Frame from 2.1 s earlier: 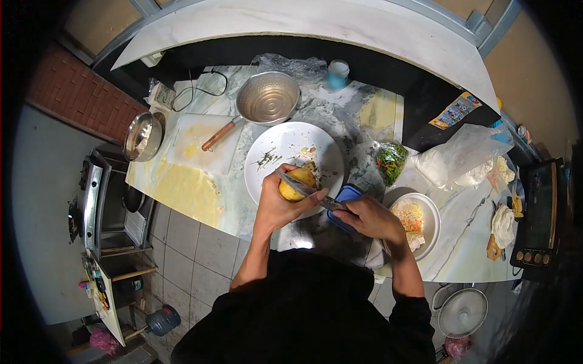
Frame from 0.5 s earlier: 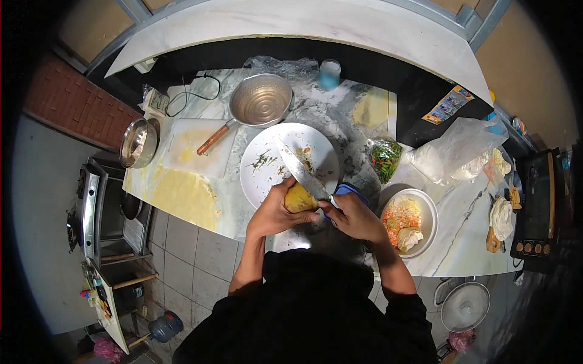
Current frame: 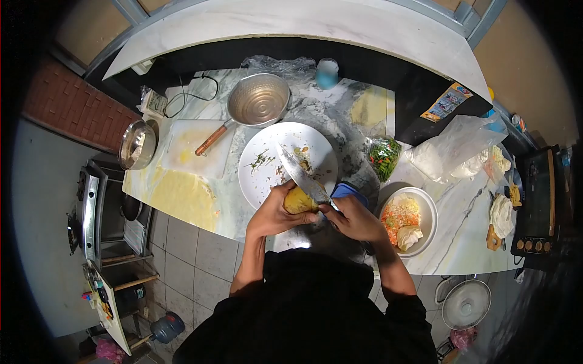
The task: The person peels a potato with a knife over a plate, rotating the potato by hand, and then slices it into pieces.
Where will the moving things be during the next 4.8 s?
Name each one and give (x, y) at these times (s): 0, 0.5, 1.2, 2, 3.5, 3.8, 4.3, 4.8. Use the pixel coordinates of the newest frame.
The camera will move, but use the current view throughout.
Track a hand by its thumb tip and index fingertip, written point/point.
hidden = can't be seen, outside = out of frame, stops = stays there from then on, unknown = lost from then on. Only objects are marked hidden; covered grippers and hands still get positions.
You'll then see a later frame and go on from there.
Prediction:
yellow potato: (299, 200) (299, 200) (301, 198) (297, 201) (298, 198) (296, 195) (293, 182) (275, 181)
large kitchen knife: (315, 190) (315, 188) (316, 186) (312, 187) (307, 189) (304, 187) (319, 168) (318, 168)
left hand: (319, 222)/(315, 191) (318, 223)/(313, 186) (287, 176)/(307, 172) (287, 177)/(309, 180) (284, 176)/(302, 172) (281, 173)/(300, 168) (275, 169)/(298, 165) (258, 169)/(279, 165)
right hand: (320, 209)/(327, 210) (317, 215)/(321, 213) (319, 205)/(328, 211) (317, 210)/(327, 216) (309, 208)/(317, 213) (304, 211)/(311, 217) (319, 193)/(325, 199) (320, 185)/(324, 191)

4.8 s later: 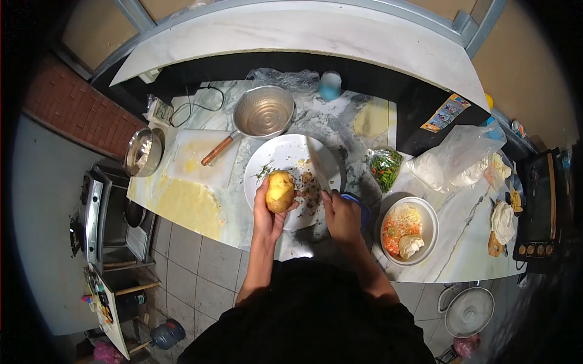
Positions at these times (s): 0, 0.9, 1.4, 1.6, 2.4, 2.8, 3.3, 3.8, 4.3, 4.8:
yellow potato: (280, 191) (292, 200) (289, 198) (292, 202) (291, 200) (293, 201) (296, 207) (292, 206) (304, 217) (302, 214)
large kitchen knife: (322, 179) (313, 180) (310, 179) (296, 187) (312, 179) (305, 186) (301, 189) (312, 184) stops
left hand: (264, 180)/(284, 176) (275, 186)/(290, 187) (280, 184)/(288, 187) (285, 187)/(292, 190) (283, 189)/(290, 189) (276, 187)/(294, 187) (287, 187)/(297, 194) (276, 188)/(293, 194) (288, 196)/(304, 199) (288, 193)/(305, 197)
right hand: (324, 195)/(328, 201) (313, 192)/(320, 200) (310, 193)/(319, 200) (302, 203)/(311, 209) (313, 194)/(320, 201) (306, 202)/(314, 211) (307, 205)/(316, 212) (316, 198)/(322, 205) stops

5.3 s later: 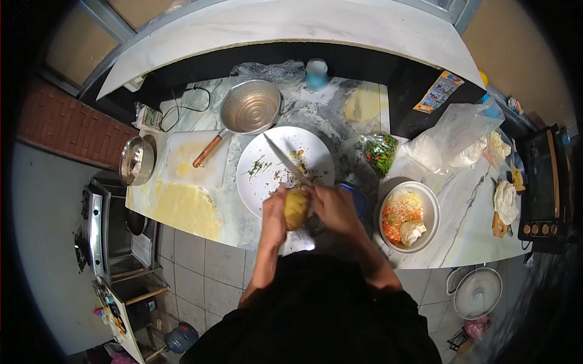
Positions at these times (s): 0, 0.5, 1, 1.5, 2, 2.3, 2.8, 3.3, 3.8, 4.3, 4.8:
yellow potato: (295, 208) (294, 207) (283, 201) (276, 192) (271, 192) (267, 190) stops
large kitchen knife: (300, 177) (298, 178) (303, 180) (305, 195) (308, 204) (315, 207) (332, 205) stops
left hand: (281, 188)/(300, 191) (279, 187)/(298, 193) (272, 184)/(289, 184) (290, 196)/(281, 175) (292, 210)/(273, 171) (293, 207)/(269, 169) (292, 203)/(265, 165) (288, 200)/(265, 167) (289, 198)/(269, 171) (291, 191)/(272, 171) (290, 182)/(267, 167)
right hand: (306, 191)/(315, 199) (305, 193)/(312, 198) (310, 198)/(321, 206) (320, 210)/(320, 199) (331, 217)/(332, 201) (339, 219)/(343, 203) (356, 222)/(361, 200) (355, 226)/(359, 205) (354, 226)/(362, 205) (350, 224)/(359, 206) (340, 227)/(348, 211)

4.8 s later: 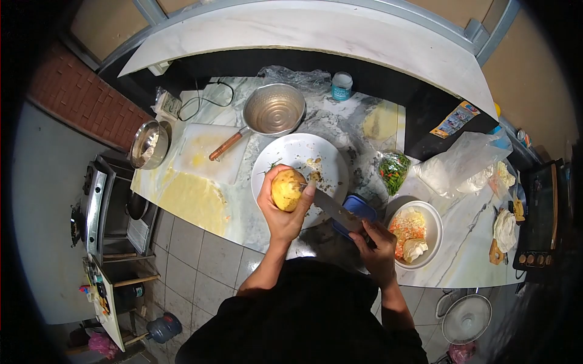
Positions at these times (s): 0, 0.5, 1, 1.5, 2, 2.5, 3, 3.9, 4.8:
left hand: (314, 186)/(293, 169) (321, 196)/(286, 161) (319, 195)/(289, 164) (322, 193)/(287, 160) (323, 191)/(296, 163) (326, 186)/(295, 164) (329, 197)/(291, 165) (319, 192)/(286, 165) (323, 187)/(287, 164)
right hand: (351, 236)/(360, 221) (364, 232)/(370, 219) (355, 232)/(363, 217) (354, 235)/(362, 221) (354, 236)/(361, 220) (353, 235)/(361, 222) (355, 237)/(361, 225) (351, 240)/(359, 227) (350, 238)/(355, 226)

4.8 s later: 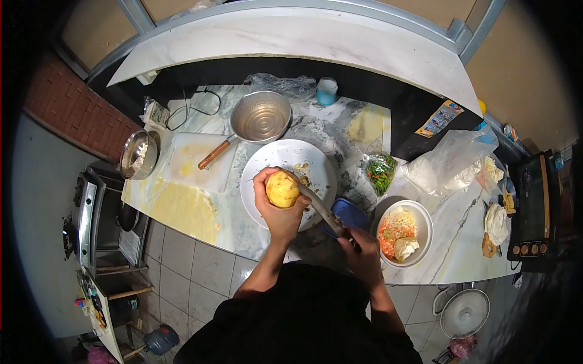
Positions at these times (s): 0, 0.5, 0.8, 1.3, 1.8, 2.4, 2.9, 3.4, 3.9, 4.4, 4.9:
yellow potato: (282, 188) (287, 186) (286, 187) (279, 191) (274, 193) (277, 197) (278, 199) (281, 200) (277, 206) (289, 196) (292, 191)
large kitchen knife: (331, 219) (336, 217) (335, 218) (333, 221) (326, 223) (332, 226) (333, 225) (335, 228) (334, 231) (337, 223) (339, 221)
left hand: (311, 191)/(276, 170) (316, 196)/(282, 166) (314, 194)/(284, 170) (307, 192)/(278, 172) (303, 192)/(271, 175) (303, 199)/(281, 176) (302, 198)/(282, 180) (306, 216)/(286, 176) (299, 215)/(285, 188) (280, 203)/(292, 175) (299, 201)/(297, 173)
right hand: (340, 240)/(345, 228) (346, 236)/(353, 221) (347, 235)/(355, 221) (344, 239)/(352, 224) (336, 242)/(343, 229) (343, 244)/(350, 229) (345, 245)/(353, 229) (346, 247)/(352, 232) (346, 250)/(355, 231) (351, 242)/(356, 230) (352, 240)/(358, 229)

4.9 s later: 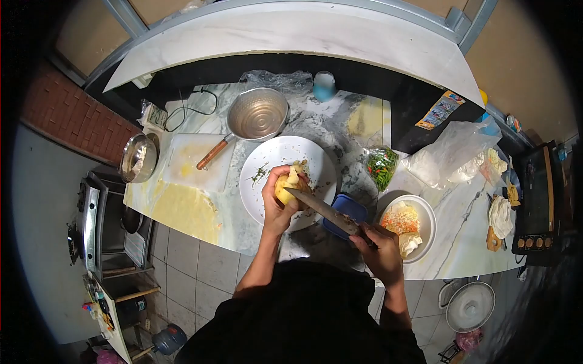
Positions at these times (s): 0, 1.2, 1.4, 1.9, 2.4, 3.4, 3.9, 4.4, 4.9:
yellow potato: (288, 190) (281, 201) (281, 202) (279, 204) (276, 206) (283, 215) (283, 217) (290, 212) (291, 213)
large kitchen knife: (338, 218) (341, 227) (341, 227) (339, 227) (338, 227) (338, 231) (339, 230) (339, 226) (329, 229)
left hand: (295, 200)/(294, 171) (307, 210)/(289, 186) (306, 208)/(288, 186) (304, 206)/(285, 189) (301, 207)/(283, 192) (310, 228)/(301, 209) (309, 225)/(298, 213) (312, 230)/(305, 206) (309, 230)/(303, 184)
right hand: (352, 238)/(358, 226) (355, 245)/(364, 229) (355, 245)/(364, 228) (353, 244)/(362, 227) (350, 244)/(361, 226) (354, 248)/(360, 228) (352, 245)/(360, 227) (352, 241)/(360, 221) (343, 246)/(351, 227)

